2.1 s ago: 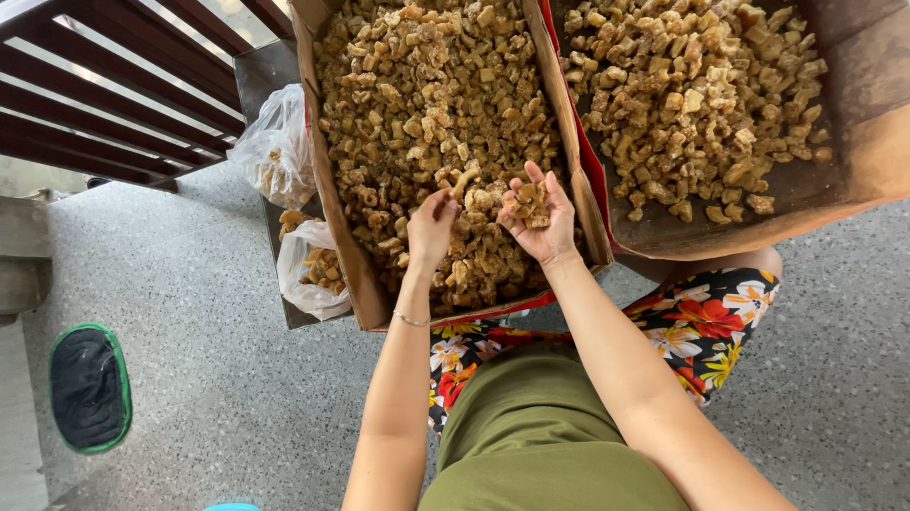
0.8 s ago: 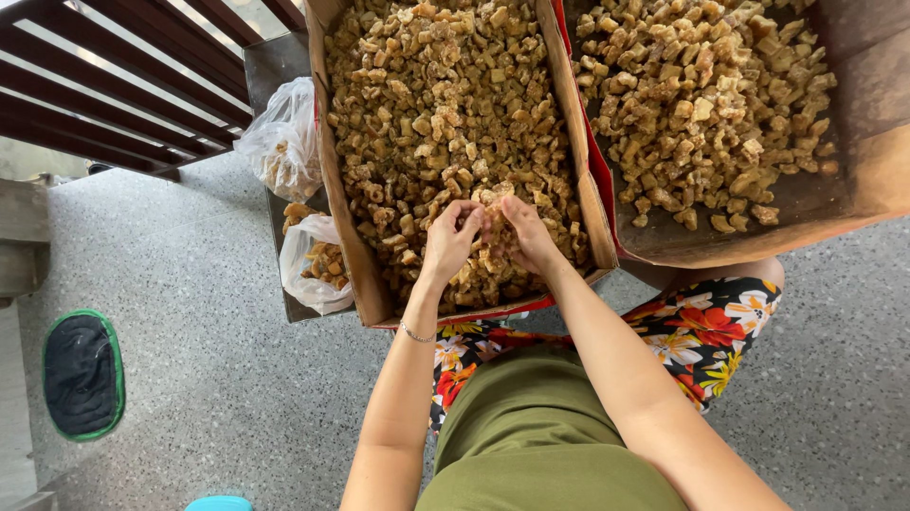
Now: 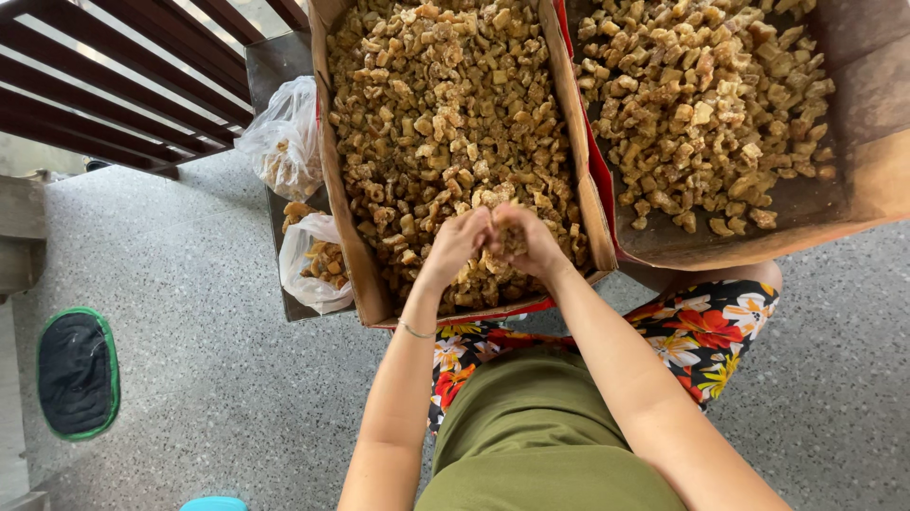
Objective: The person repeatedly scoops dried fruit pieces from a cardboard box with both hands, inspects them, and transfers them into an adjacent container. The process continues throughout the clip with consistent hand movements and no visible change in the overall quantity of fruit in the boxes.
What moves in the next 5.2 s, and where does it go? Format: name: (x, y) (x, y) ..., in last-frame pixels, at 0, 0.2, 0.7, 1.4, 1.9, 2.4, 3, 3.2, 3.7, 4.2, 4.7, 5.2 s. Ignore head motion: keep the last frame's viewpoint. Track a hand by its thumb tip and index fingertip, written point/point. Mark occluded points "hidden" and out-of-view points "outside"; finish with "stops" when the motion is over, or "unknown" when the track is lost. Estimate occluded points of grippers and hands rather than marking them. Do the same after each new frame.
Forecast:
handful of dried fruit pieces: (508, 238) (514, 226) (522, 223) (650, 124) hidden hidden hidden hidden hidden hidden hidden hidden
handful of dried fruit pieces: hidden hidden hidden hidden hidden (493, 211) (491, 210) (496, 208) (495, 213) (521, 204) (553, 202) (503, 211)
left hand: (482, 209)/(493, 232) (471, 210)/(489, 224) (510, 210)/(516, 192) (475, 240)/(460, 202) (483, 210)/(475, 185) (495, 218)/(494, 189) (485, 216)/(485, 195) (494, 219)/(491, 198) (478, 210)/(489, 206) (505, 213)/(507, 182) (482, 228)/(476, 205) (463, 199)/(476, 197)
right hand: (501, 206)/(496, 221) (519, 194)/(509, 203) (531, 191)/(504, 183) (675, 86)/(660, 92) (582, 132)/(590, 119) (500, 217)/(497, 195) (518, 202)/(504, 196) (504, 212)/(496, 204) (509, 212)/(498, 206) (559, 171)/(516, 178) (566, 172)/(550, 176) (496, 203)/(484, 191)

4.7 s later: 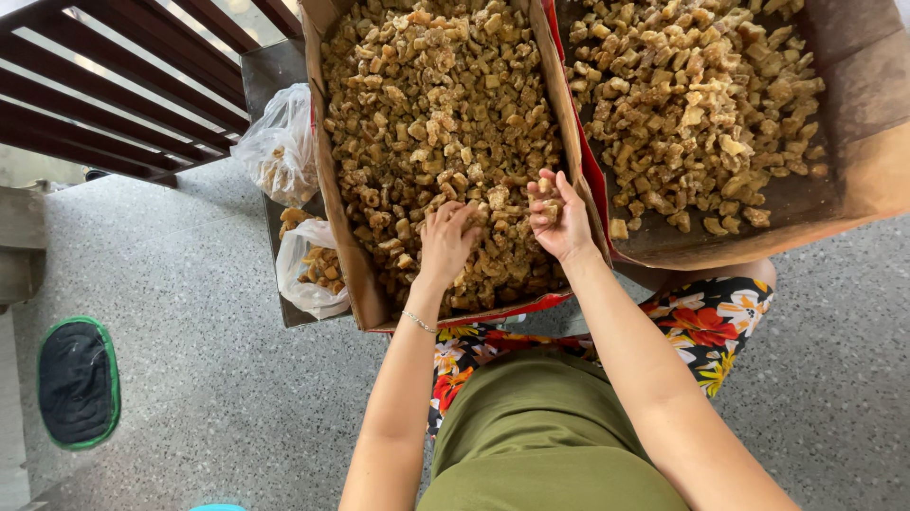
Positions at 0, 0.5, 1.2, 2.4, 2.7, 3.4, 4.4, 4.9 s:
handful of dried fruit pieces: (549, 202) (499, 212) (507, 222) (522, 200) (517, 206) (537, 202) (509, 209) (506, 213)
left hand: (478, 228)/(472, 205) (458, 200)/(471, 197) (486, 208)/(487, 195) (440, 221)/(444, 207) (452, 204)/(465, 210) (466, 215)/(463, 189) (473, 203)/(477, 180) (485, 198)/(495, 160)
right hand: (561, 171)/(545, 176) (491, 204)/(480, 192) (499, 203)/(489, 198) (548, 169)/(517, 169) (554, 167)/(507, 172) (574, 165)/(534, 173) (540, 173)/(498, 173) (527, 181)/(495, 183)

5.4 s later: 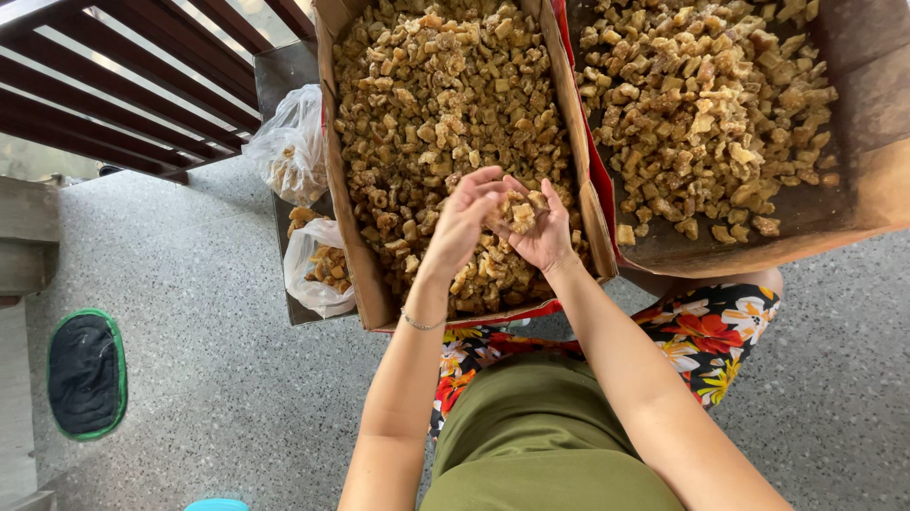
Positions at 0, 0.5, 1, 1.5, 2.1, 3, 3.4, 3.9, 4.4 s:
handful of dried fruit pieces: (519, 212) (540, 205) (541, 204) (609, 154) hidden hidden hidden hidden hidden
handful of dried fruit pieces: hidden hidden hidden hidden hidden (559, 203) (512, 210) stops
left hand: (495, 193)/(501, 172) (461, 198)/(460, 176) (455, 210)/(462, 210) (442, 218)/(452, 216) (450, 214)/(459, 213) (503, 236)/(500, 206) (480, 218)/(471, 190) (461, 206)/(460, 192) (497, 206)/(487, 192)
right hand: (549, 181)/(508, 182) (569, 175)/(541, 167) (573, 176)/(542, 168) (663, 119)/(626, 122) (571, 140)/(551, 146) (572, 178)/(559, 182) (529, 185)/(502, 186) (524, 195)/(495, 199) (522, 197)/(497, 199)

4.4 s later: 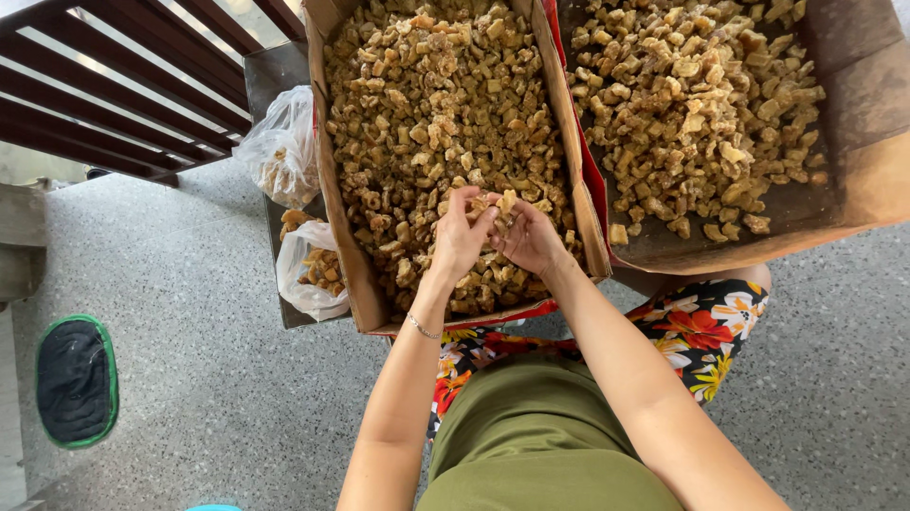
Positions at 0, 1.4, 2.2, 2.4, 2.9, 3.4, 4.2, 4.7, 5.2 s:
handful of dried fruit pieces: (503, 210) (500, 231) (515, 219) (513, 219) (538, 212) (515, 212) (511, 220) stops
left hand: (491, 208)/(481, 194) (484, 221)/(484, 207) (479, 174)/(503, 174) (477, 175)/(500, 168) (477, 247)/(462, 210) (450, 226)/(446, 209) (491, 207)/(497, 197) (458, 197)/(456, 175) (505, 198)/(511, 191)
right hand: (516, 199)/(492, 201) (497, 212)/(488, 211) (542, 186)/(502, 188) (540, 185)/(500, 187) (572, 182)/(538, 184) (541, 180)/(509, 171) (533, 188)/(496, 185) (536, 188)/(501, 188) (533, 188)/(500, 195)

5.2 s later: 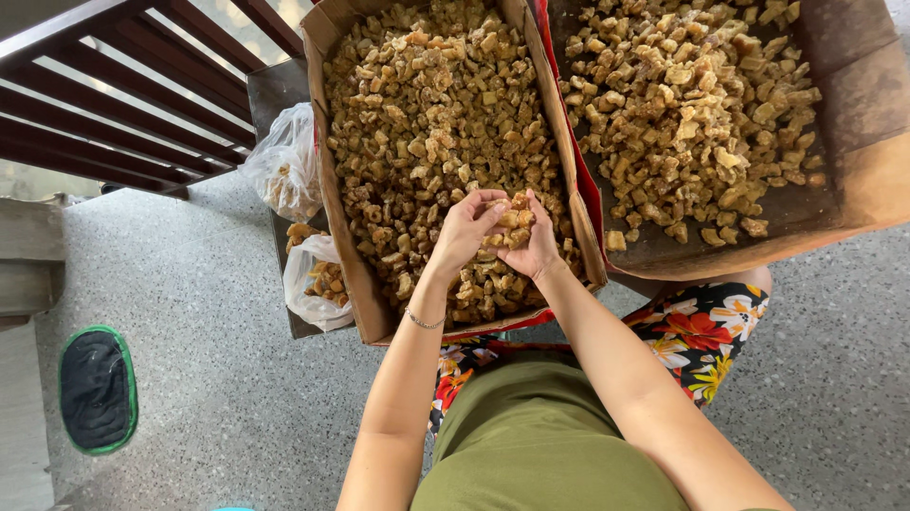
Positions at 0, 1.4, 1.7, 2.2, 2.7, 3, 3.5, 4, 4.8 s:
handful of dried fruit pieces: (512, 226) (580, 170) (706, 129) hidden hidden hidden hidden hidden hidden
handful of dried fruit pieces: hidden hidden hidden hidden (494, 216) (499, 230) (504, 231) (500, 232) (513, 237)
left hand: (502, 204)/(508, 197) (492, 263)/(458, 215) (487, 273)/(464, 220) (472, 269)/(458, 230) (460, 223)/(457, 218) (484, 226)/(472, 219) (488, 212)/(487, 191) (476, 204)/(480, 187) (510, 208)/(520, 195)
right hand: (531, 193)/(498, 200) (616, 138)/(582, 144) (746, 73)/(755, 63) (499, 252)/(504, 196) (514, 200)/(500, 198) (535, 193)/(496, 197) (536, 191)/(493, 196) (521, 195)/(483, 203) (535, 190)/(496, 206)

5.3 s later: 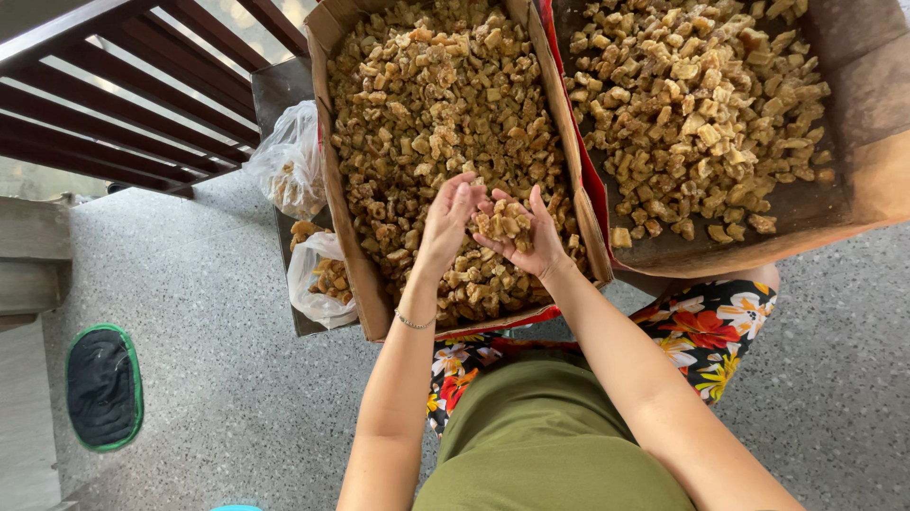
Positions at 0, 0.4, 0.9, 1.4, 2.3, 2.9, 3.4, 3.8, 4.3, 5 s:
handful of dried fruit pieces: (505, 224) (518, 219) (510, 220) (514, 220) (513, 222) (513, 220) (714, 84) hidden hidden hidden
small dried fruit clump: hidden hidden hidden (473, 217) (461, 215) (466, 207) (469, 216) (481, 212) (480, 226) (514, 231)
left hand: (465, 185)/(475, 173) (481, 305)/(473, 260) (488, 222)/(486, 201) (466, 193)/(486, 195) (452, 208)/(466, 191) (466, 208)/(471, 200) (462, 221)/(471, 212) (468, 216)/(479, 206) (473, 228)/(477, 219) (493, 212)/(505, 192)
right hand: (541, 185)/(493, 191) (533, 191)/(514, 189) (548, 185)/(499, 187) (532, 191)/(511, 185) (528, 192)/(508, 190) (531, 192)/(511, 189) (760, 31)/(745, 34) (537, 162)/(525, 167) (497, 219)/(491, 219) (521, 196)/(493, 209)

